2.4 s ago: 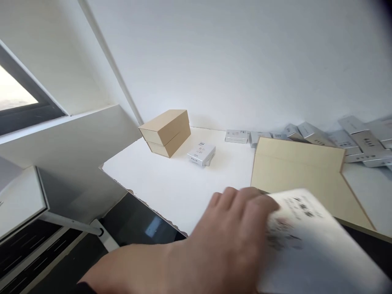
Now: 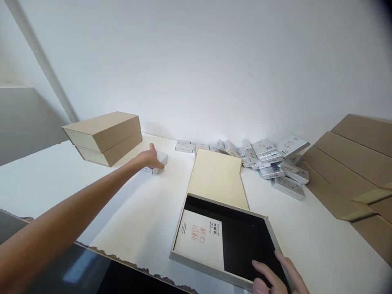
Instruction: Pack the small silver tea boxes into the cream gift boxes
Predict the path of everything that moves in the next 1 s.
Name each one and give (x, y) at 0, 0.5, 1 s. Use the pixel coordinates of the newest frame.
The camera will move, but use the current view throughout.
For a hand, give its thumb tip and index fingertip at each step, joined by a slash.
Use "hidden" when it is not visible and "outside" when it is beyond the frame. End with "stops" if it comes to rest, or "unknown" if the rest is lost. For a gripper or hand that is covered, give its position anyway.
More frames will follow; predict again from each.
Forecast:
small silver tea box: (157, 161) (232, 199) (275, 233)
cream gift box: hidden (228, 230) (225, 215)
left hand: (166, 168)/(153, 147) (221, 218)/(226, 181) (271, 281)/(263, 219)

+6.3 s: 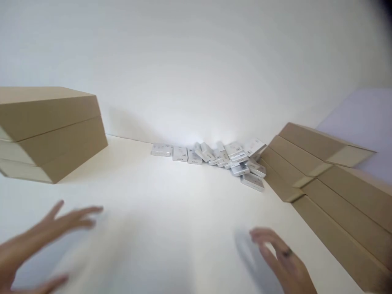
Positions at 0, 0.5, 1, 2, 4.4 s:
long row of silver tea boxes: hidden hidden hidden (271, 207) (286, 190)
bunch of three silver tea boxes: hidden hidden hidden (250, 176) (239, 149)

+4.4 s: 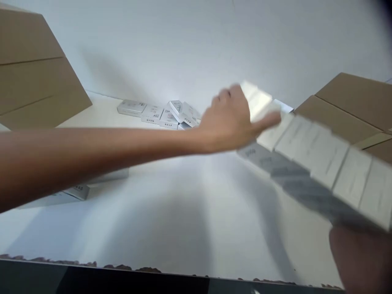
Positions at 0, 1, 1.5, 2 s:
long row of silver tea boxes: (318, 163) (227, 113) stops
bunch of three silver tea boxes: (256, 106) (197, 88) (165, 126) (170, 230)
left hand: (276, 109)/(236, 95) (209, 106)/(193, 81) (143, 121)/(126, 99) (142, 282)/(142, 214)

